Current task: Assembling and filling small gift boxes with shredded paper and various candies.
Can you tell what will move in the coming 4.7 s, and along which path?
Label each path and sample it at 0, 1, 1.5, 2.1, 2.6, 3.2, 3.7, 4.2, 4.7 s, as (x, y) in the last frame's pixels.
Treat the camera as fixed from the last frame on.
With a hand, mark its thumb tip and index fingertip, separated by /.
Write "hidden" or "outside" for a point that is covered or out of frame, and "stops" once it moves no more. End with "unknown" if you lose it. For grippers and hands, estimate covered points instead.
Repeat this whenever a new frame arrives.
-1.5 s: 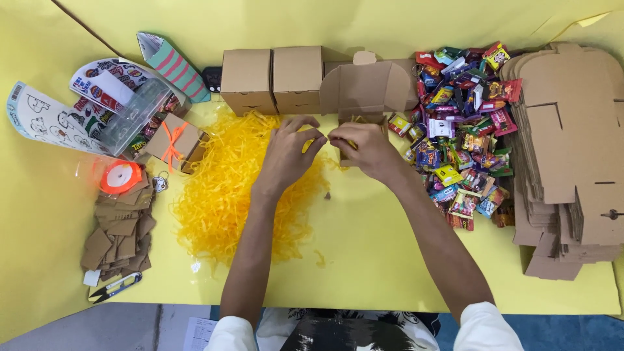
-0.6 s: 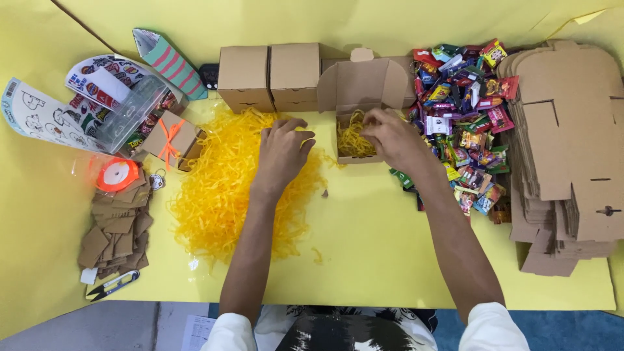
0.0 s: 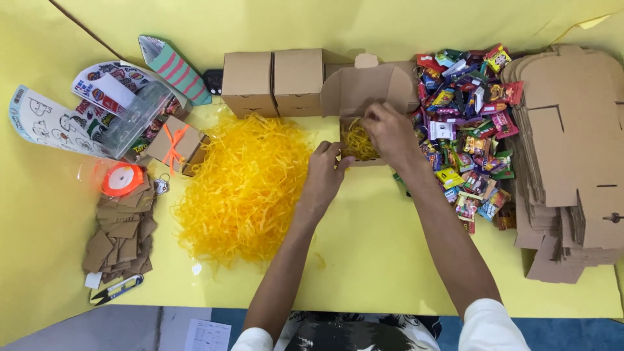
white and purple candy packet: (442, 131) (442, 131) (442, 131) (441, 128) (440, 126) (422, 116) (377, 125) (360, 127) (347, 135)
left hand: (352, 158)/(345, 147) (348, 145)/(349, 125) (346, 140)/(340, 128) (379, 131)/(381, 124) (337, 130)/(342, 124) (386, 127)/(388, 110) (363, 128)/(370, 116) (341, 129)/(333, 121) (342, 152)/(340, 140)
right hand: (365, 124)/(367, 129) (382, 132)/(373, 131) (367, 136)/(358, 138) (444, 103)/(430, 127) (440, 141)/(439, 119) (435, 113)/(446, 88) (373, 132)/(374, 117) (365, 125)/(357, 117) (352, 135)/(347, 132)

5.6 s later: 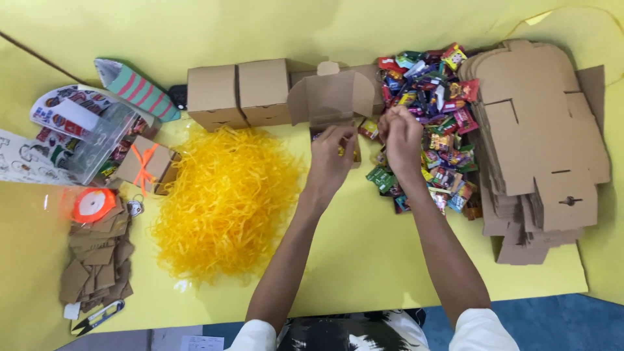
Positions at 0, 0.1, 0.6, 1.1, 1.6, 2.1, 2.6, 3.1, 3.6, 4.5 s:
blue-purple candy packet: (397, 158) (397, 158) (395, 136) (377, 131) (345, 137) (338, 136) stops
dark purple and yellow candy packet: hidden hidden hidden hidden hidden (396, 149) (396, 149) (396, 149) (391, 144) (379, 133)
left hand: (353, 139)/(357, 133) (379, 142)/(383, 137) (395, 166)/(400, 151) (383, 139)/(380, 129) (314, 145)/(307, 131) (316, 150)/(308, 134) (315, 151)/(307, 134) (314, 147)/(306, 132) (383, 143)/(386, 136) (391, 139)/(386, 129)
right hand: (391, 119)/(386, 125) (417, 112)/(408, 129) (430, 109)/(421, 135) (386, 127)/(375, 128) (345, 127)/(344, 131) (337, 133)/(337, 139) (335, 133)/(333, 132) (335, 127)/(335, 128) (418, 112)/(407, 135) (402, 126)/(389, 120)

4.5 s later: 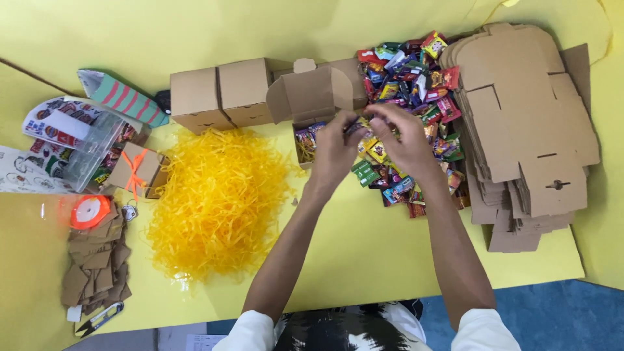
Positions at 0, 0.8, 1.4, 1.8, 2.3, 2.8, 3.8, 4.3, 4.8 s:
dark purple and yellow candy packet: (357, 126) (311, 148) stops
yellow candy packet: (378, 151) (378, 151) (378, 151) hidden hidden hidden (378, 130) (351, 117) (386, 101)
left hand: (368, 132)/(362, 122) (287, 152)/(284, 136) (287, 152)/(283, 133) (320, 126)/(321, 115) (374, 143)/(378, 131) (388, 160)/(379, 142) (384, 151)/(393, 140) (349, 124)/(345, 111) (380, 134)/(374, 120)
right hand: (373, 117)/(362, 113) (308, 144)/(302, 146) (309, 149)/(310, 148) (338, 118)/(335, 128) (405, 93)/(401, 119) (408, 94)/(402, 120) (406, 99)/(398, 117) (345, 125)/(342, 112) (387, 97)/(384, 87)

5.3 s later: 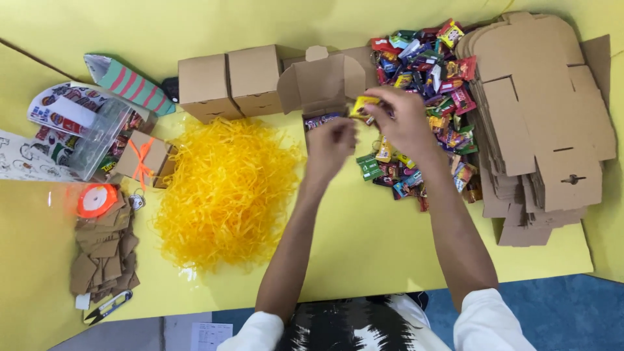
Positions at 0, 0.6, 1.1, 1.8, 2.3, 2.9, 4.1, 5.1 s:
yellow candy packet: (364, 106) (332, 132) (332, 132) (332, 132) (332, 132) (332, 132) hidden hidden
left hand: (355, 132)/(359, 125) (292, 122)/(272, 107) (288, 115)/(295, 106) (289, 110)/(301, 114) (289, 108)/(282, 94) (281, 104)/(286, 79) (291, 99)/(292, 91) (293, 103)/(296, 87)
right hand: (363, 104)/(360, 95) (352, 101)/(350, 87) (342, 108)/(338, 101) (353, 117)/(350, 99) (348, 102)/(349, 80) (370, 90)/(356, 77) (339, 88)/(329, 76) (322, 107)/(326, 84)

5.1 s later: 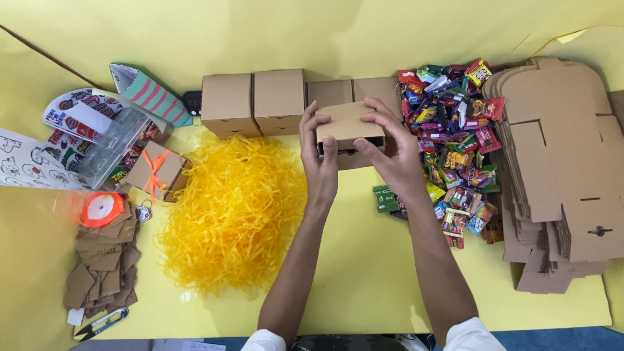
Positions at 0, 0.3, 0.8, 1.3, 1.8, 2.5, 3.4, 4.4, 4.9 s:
small brown cardboard gift box: (351, 134) (351, 134) (349, 134) (346, 133) (347, 134) (353, 130) (354, 144) stops
left hand: (329, 137)/(330, 119) (330, 137)/(330, 120) (333, 134)/(329, 122) (332, 135)/(326, 120) (335, 134)/(328, 119) (338, 134)/(328, 106) (345, 154)/(326, 126) (342, 156)/(328, 155) (339, 156)/(333, 143)
right hand: (355, 141)/(360, 118) (355, 141)/(361, 118) (353, 142)/(358, 118) (350, 144)/(356, 115) (358, 138)/(357, 114) (359, 137)/(361, 119) (357, 156)/(382, 128) (367, 154)/(369, 138) (364, 155)/(366, 144)

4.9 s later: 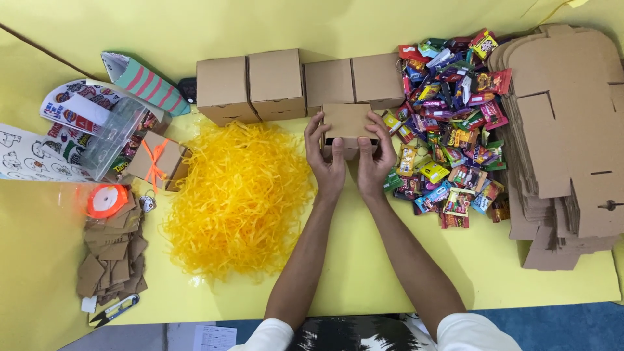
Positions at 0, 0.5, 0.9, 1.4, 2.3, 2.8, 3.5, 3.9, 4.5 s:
small brown cardboard gift box: (349, 128) (347, 128) (343, 128) (346, 130) (345, 124) (338, 72) (327, 75) stops
left hand: (338, 138)/(332, 125) (335, 138)/(329, 126) (332, 136)/(326, 129) (335, 144)/(317, 121) (330, 137)/(312, 110) (309, 129)/(301, 112) (332, 128)/(331, 119) (404, 119)/(405, 111) (527, 149)/(522, 141)
right hand: (363, 136)/(365, 125) (359, 137)/(364, 124) (354, 139)/(358, 126) (353, 147)/(377, 114) (349, 136)/(377, 103) (335, 78)/(363, 61) (359, 94)/(360, 87) (422, 96)/(411, 118) (526, 92)/(515, 99)

